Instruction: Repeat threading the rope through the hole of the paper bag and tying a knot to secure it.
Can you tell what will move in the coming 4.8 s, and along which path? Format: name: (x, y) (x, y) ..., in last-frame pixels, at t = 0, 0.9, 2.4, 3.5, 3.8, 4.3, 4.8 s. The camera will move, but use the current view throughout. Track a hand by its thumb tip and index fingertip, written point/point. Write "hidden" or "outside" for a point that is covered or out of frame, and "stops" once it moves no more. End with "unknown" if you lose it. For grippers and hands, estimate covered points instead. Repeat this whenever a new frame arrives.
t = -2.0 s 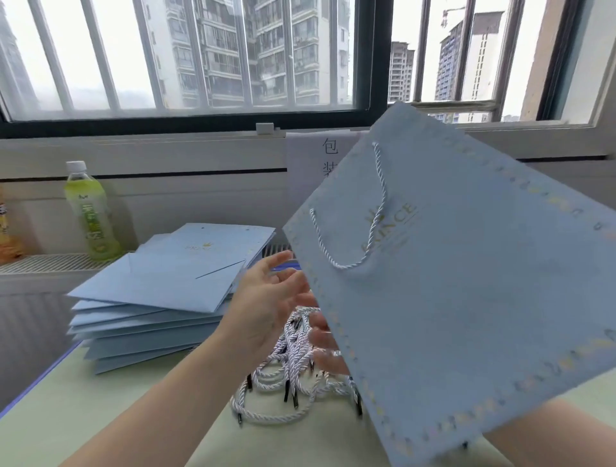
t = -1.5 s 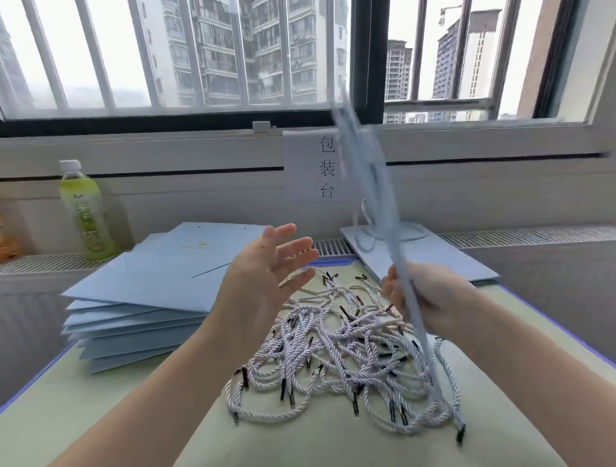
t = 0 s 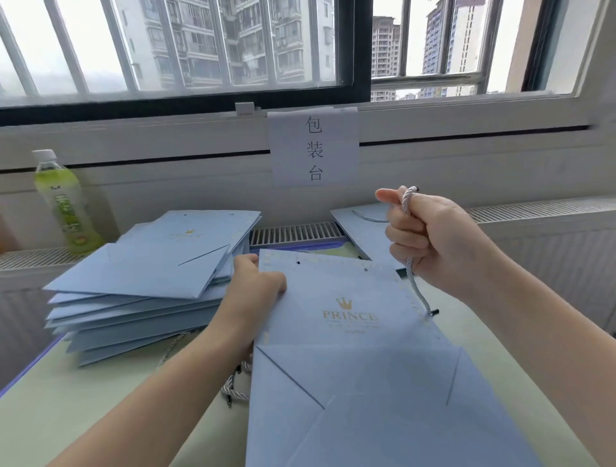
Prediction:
light blue paper bag: (371, 371) (386, 379) (367, 382) (353, 378) (352, 382) (352, 388) (356, 387)
white twisted rope with black tips: (410, 246) (337, 250) (397, 300) (385, 297) (393, 300) (394, 304) (311, 301)
left hand: (280, 281)/(272, 261) (288, 263)/(302, 275) (286, 274)/(280, 252) (277, 247)/(277, 271) (281, 251)/(274, 275) (285, 252)/(256, 287) (291, 251)/(267, 287)
right hand: (396, 190)/(375, 196) (356, 221)/(361, 232) (312, 287)/(311, 291) (289, 274)/(286, 275) (292, 281)/(289, 277) (286, 285)/(290, 286) (298, 301)/(305, 298)

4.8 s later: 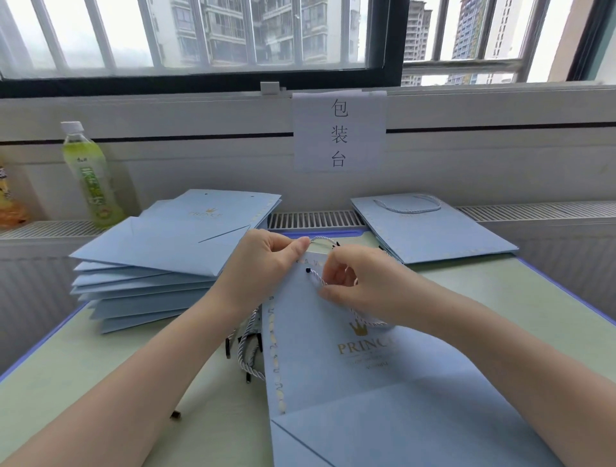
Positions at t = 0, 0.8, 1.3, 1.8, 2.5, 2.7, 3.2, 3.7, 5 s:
light blue paper bag: (375, 377) (398, 387) (400, 393) (400, 393) (400, 393) (400, 393) (394, 397) (379, 407) (379, 415)
white twisted rope with black tips: (332, 287) (364, 213) (354, 262) (354, 270) (334, 249) (340, 254) (366, 321) (352, 342) (337, 360)
left hand: (315, 234)/(287, 270) (301, 249)/(280, 252) (353, 252)/(344, 279) (334, 255)/(345, 262) (334, 249)/(330, 262) (336, 264)/(333, 274) (336, 258)/(325, 256) (316, 277)/(310, 291) (315, 286)/(324, 298)
right hand: (319, 286)/(326, 284) (394, 198)/(375, 195) (357, 228)/(345, 235) (349, 244)/(343, 251) (368, 215)/(359, 217) (392, 193)/(388, 187) (375, 242)/(357, 255) (337, 275)/(332, 277) (318, 268)/(314, 269)

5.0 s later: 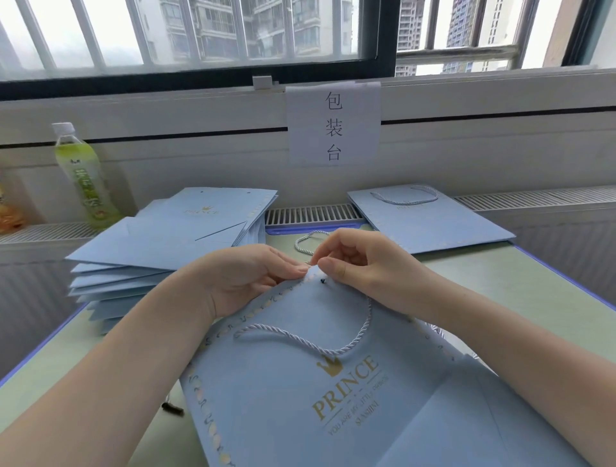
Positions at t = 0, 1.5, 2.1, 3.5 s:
light blue paper bag: (380, 404) (395, 379) (388, 398) (384, 406)
white twisted rope with black tips: (337, 352) (374, 264) (374, 324) (355, 340)
left hand: (313, 280)/(323, 291) (314, 256)/(307, 276) (327, 263)/(298, 281) (324, 269)/(325, 289)
right hand: (316, 262)/(312, 263) (400, 186)/(382, 179) (344, 263)/(342, 271) (324, 287)/(320, 281)

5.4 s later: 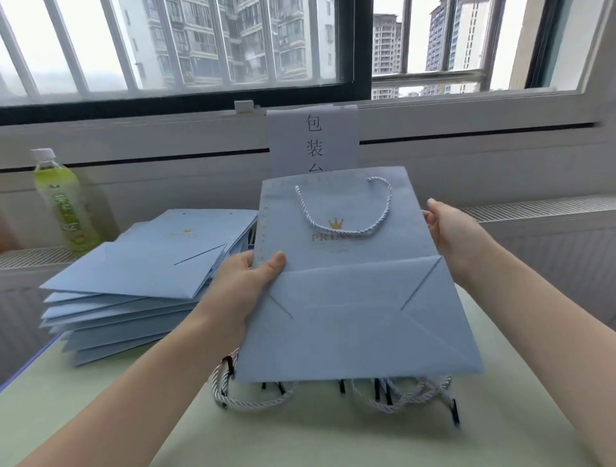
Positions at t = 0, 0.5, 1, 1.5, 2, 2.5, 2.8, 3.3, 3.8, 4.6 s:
light blue paper bag: (351, 274) (341, 238) (317, 148) (298, 208) (346, 194) (409, 226) (405, 225) (401, 232) stops
light blue paper bag: (159, 250) (159, 250) (159, 250) (159, 250) (159, 250) (159, 250) (159, 250) (159, 250) (154, 251) (386, 212)
white twisted rope with black tips: (351, 232) (314, 195) hidden hidden hidden hidden hidden hidden hidden hidden
left hand: (286, 254)/(292, 263) (254, 232)/(269, 243) (287, 214)/(298, 187) (241, 241)/(251, 238) (283, 250)/(300, 264) (300, 285)/(312, 294) (300, 287)/(313, 294) (231, 252)/(210, 234) (199, 277)/(191, 274) (324, 252)/(342, 240)

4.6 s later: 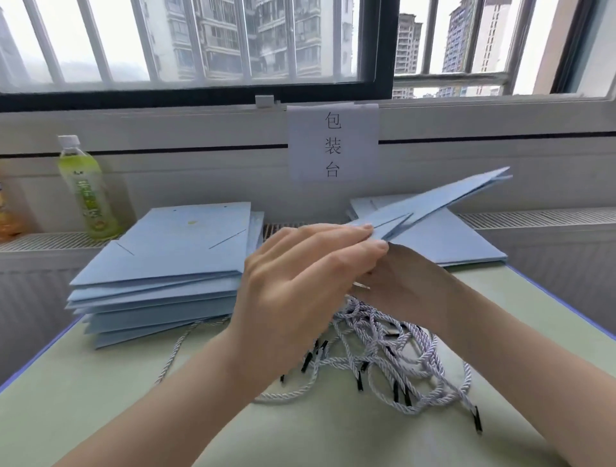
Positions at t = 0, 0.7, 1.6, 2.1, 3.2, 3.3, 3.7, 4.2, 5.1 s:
light blue paper bag: (414, 212) (358, 174) (375, 355) (397, 399) (391, 397) (392, 397) (381, 392) (371, 393) (369, 388)
white twisted rope with black tips: hidden (420, 286) (424, 249) (432, 284) (428, 280) (429, 280) (432, 299) hidden hidden
left hand: (353, 249)/(374, 237) (248, 180)/(275, 163) (272, 274)/(275, 238) (307, 272)/(295, 280) (301, 282)/(306, 272) (302, 281)/(303, 277) (290, 256)/(309, 250) (278, 225)/(270, 260) (297, 236)/(276, 261)
right hand: (355, 239)/(338, 247) (420, 193)/(403, 190) (422, 201)/(413, 178) (331, 275)/(330, 271) (332, 277)/(328, 280) (335, 278)/(331, 281) (342, 278)/(331, 277) (333, 278)/(323, 286) (309, 269)/(305, 273)

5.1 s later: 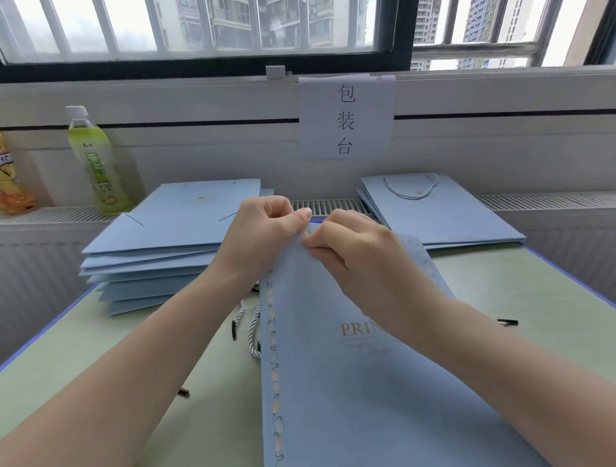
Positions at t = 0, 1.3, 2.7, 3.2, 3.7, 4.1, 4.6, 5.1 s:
light blue paper bag: (380, 361) (389, 377) (387, 391) (385, 396) (378, 400) (378, 399) (392, 381) (387, 341)
white twisted rope with black tips: hidden (364, 204) (360, 316) (324, 333) (316, 352) (315, 347) (367, 257) (355, 266)
left hand: (309, 209)/(288, 234) (288, 223)/(267, 234) (338, 247)/(334, 247) (320, 256)/(310, 278) (315, 253)/(324, 277) (313, 261)/(332, 263) (326, 255)/(322, 263) (304, 203)/(304, 200)
right hand: (321, 243)/(317, 247) (384, 183)/(375, 185) (354, 244)/(349, 251) (330, 262)/(327, 260) (320, 262)/(315, 261) (328, 253)/(318, 252) (388, 195)/(379, 187) (354, 220)/(386, 255)

